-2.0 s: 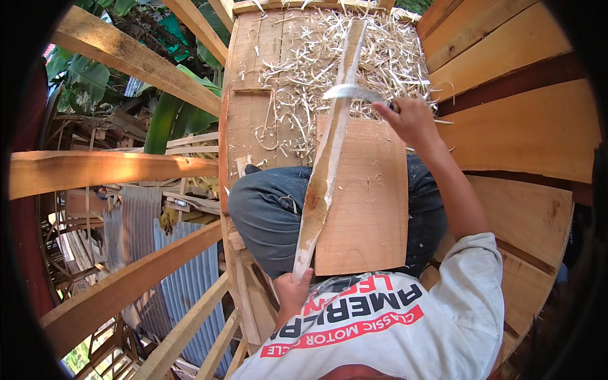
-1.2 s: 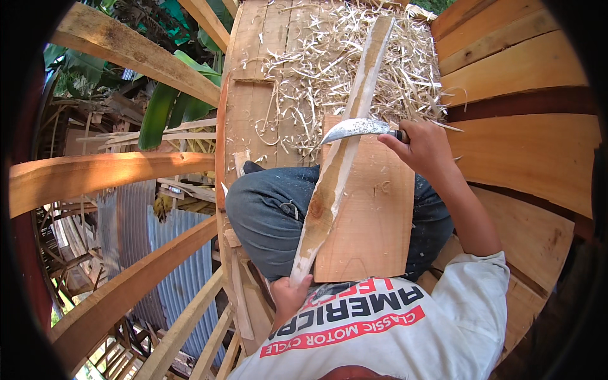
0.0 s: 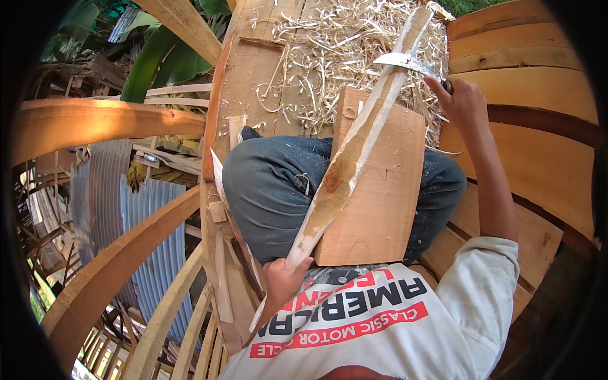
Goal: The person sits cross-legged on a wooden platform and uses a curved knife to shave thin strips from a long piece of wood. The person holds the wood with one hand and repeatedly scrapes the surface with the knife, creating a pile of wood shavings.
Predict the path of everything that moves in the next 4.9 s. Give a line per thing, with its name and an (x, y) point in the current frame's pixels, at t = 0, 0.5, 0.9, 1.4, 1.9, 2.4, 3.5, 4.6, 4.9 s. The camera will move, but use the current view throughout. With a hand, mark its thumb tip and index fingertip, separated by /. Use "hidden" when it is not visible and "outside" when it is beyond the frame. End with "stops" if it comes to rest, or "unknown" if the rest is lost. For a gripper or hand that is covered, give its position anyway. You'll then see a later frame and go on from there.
curved knife with dark handle: (416, 65) (385, 118) (395, 116) (462, 63) (444, 49) (449, 49) (491, 39) (398, 85) (425, 79)
long knotted wooden stick: (357, 147) (359, 153) (360, 153) (362, 156) (356, 154) (351, 155) (347, 147) (321, 129) (336, 128)
left hand: (311, 260)/(291, 272) (310, 262)/(289, 272) (309, 264)/(288, 274) (309, 265)/(287, 276) (309, 266)/(285, 278) (308, 267)/(285, 277) (302, 263)/(284, 275) (290, 257)/(278, 275) (297, 256)/(283, 271)
right hand: (422, 83)/(451, 103) (413, 107)/(443, 112) (422, 124)/(440, 122) (462, 105)/(468, 108) (448, 86)/(457, 91) (446, 81)/(454, 83) (479, 53)/(475, 70) (410, 108)/(416, 114) (427, 105)/(430, 110)

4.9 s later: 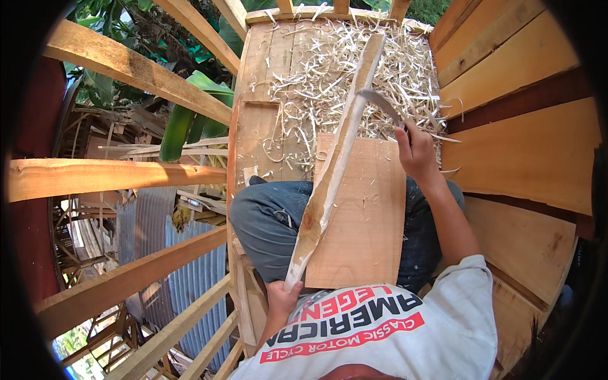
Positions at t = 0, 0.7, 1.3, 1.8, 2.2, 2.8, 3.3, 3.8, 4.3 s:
curved knife with dark handle: (388, 106) (357, 186) (330, 167) (401, 100) (330, 179) (342, 130) (388, 70) (323, 187) (407, 100)
long knotted wooden stick: (333, 168) (324, 183) (326, 183) (337, 189) (330, 189) (328, 186) (328, 183) (329, 191) (339, 187)
right hand: (394, 131)/(401, 135) (366, 204)/(379, 208) (348, 177)/(369, 179) (401, 125)/(413, 140) (348, 189)/(367, 191) (356, 140)/(378, 144) (396, 91)/(411, 107) (342, 202)/(362, 202) (413, 125)/(424, 137)

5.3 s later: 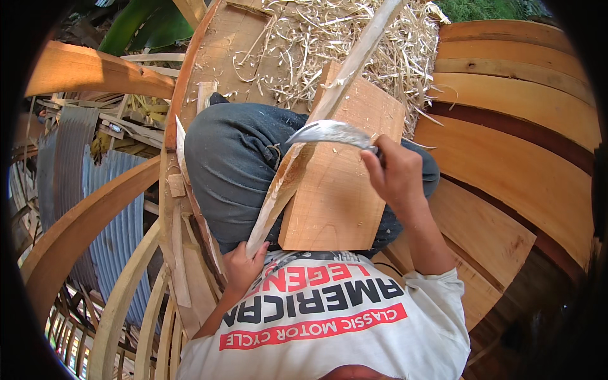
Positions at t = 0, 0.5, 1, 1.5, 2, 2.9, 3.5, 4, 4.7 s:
curved knife with dark handle: (340, 132) (353, 78) (340, 77) (336, 73) (343, 70) (354, 66) (388, 77) (385, 124) (352, 109)
long knotted wooden stick: (310, 133) (301, 119) (285, 118) (277, 115) (278, 117) (279, 117) (273, 117) (272, 119) (291, 127)
left hand: (267, 244)/(254, 248) (265, 243)/(252, 246) (259, 243)/(249, 245) (256, 242)/(247, 245) (256, 242)/(247, 245) (257, 242)/(247, 247) (249, 249)/(242, 247) (246, 254)/(239, 249) (248, 248)/(242, 246)
right hand: (372, 138)/(386, 148) (366, 103)/(385, 116) (351, 106)/(369, 114) (350, 98)/(366, 108) (352, 97)/(364, 106) (371, 82)/(378, 89) (388, 100)/(382, 117) (387, 145)/(387, 157) (365, 124)/(383, 136)

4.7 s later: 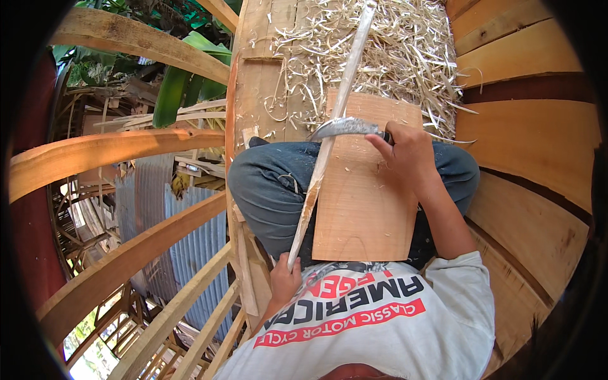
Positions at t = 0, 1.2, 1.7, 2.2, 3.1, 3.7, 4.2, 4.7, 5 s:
curved knife with dark handle: (354, 126) (398, 18) (338, 144) (343, 105) outside (399, 127) (347, 145) (358, 119) (355, 102)
long knotted wooden stick: (325, 152) (334, 144) (322, 149) (322, 143) (328, 145) (317, 153) (317, 141) (329, 144) (328, 142)
right hand: (368, 138)/(394, 143) (403, 34)/(421, 59) (348, 152)/(376, 152) (348, 114)/(386, 112) (401, 10)/(419, 42) (403, 141)/(412, 149) (377, 147)/(385, 155) (389, 121)/(395, 124) (387, 108)/(394, 110)

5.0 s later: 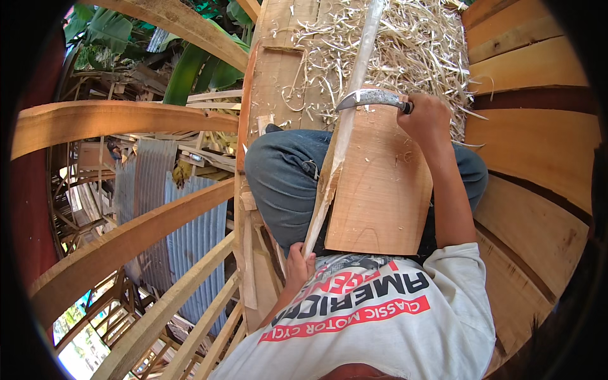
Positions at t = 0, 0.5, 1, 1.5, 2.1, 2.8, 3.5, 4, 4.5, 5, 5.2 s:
curved knife with dark handle: (376, 97) (383, 59) (374, 24) (389, 7) (364, 75) (386, 23) (450, 58) (433, 63) (391, 125) (379, 139) (385, 122)
long knotted wooden stick: (343, 136) (343, 132) (332, 133) (341, 128) (340, 128) (338, 125) (340, 122) (347, 126) (353, 137) stops
right hand: (407, 106)/(413, 108) (408, 74)/(420, 77) (403, 46)/(412, 46) (403, 31)/(416, 38) (392, 95)/(400, 90) (405, 44)/(416, 49) (444, 81)/(439, 96) (435, 90)/(436, 97) (403, 135)/(418, 136) (395, 148)/(417, 148) (397, 131)/(423, 131)

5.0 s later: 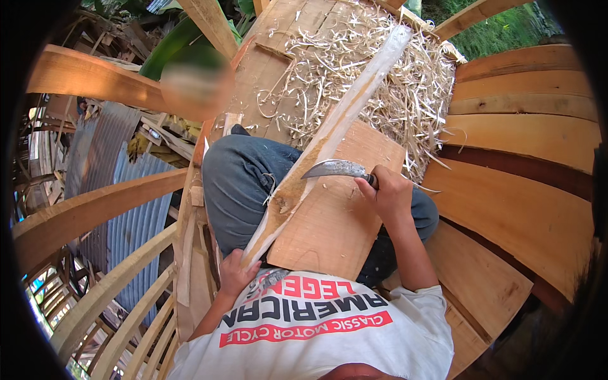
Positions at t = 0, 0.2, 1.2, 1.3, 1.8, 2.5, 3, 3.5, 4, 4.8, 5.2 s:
curved knife with dark handle: (342, 167) (353, 152) (434, 77) (442, 87) (343, 140) (407, 59) (408, 35) (473, 37) (430, 85) (320, 154) (338, 120)
long knotted wooden stick: (314, 160) (314, 160) (333, 174) (323, 170) (312, 166) (323, 164) (314, 156) (317, 151) (302, 153) (298, 142) (297, 147)
left hand: (261, 263)/(244, 257) (262, 263)/(245, 257) (264, 267)/(247, 258) (263, 266)/(246, 257) (261, 264)/(244, 258) (263, 265)/(246, 257) (263, 262)/(245, 256) (261, 260)/(244, 254) (257, 260)/(242, 253) (243, 256)/(239, 252) (251, 256)/(243, 250)
right hand: (356, 179)/(377, 184) (361, 163)/(387, 169) (426, 93)/(428, 120) (437, 98)/(432, 123) (345, 148)/(377, 152) (403, 71)/(413, 93) (408, 46)/(421, 68) (467, 50)/(456, 76) (427, 103)/(417, 120) (331, 166)/(353, 168) (345, 134)/(373, 144)

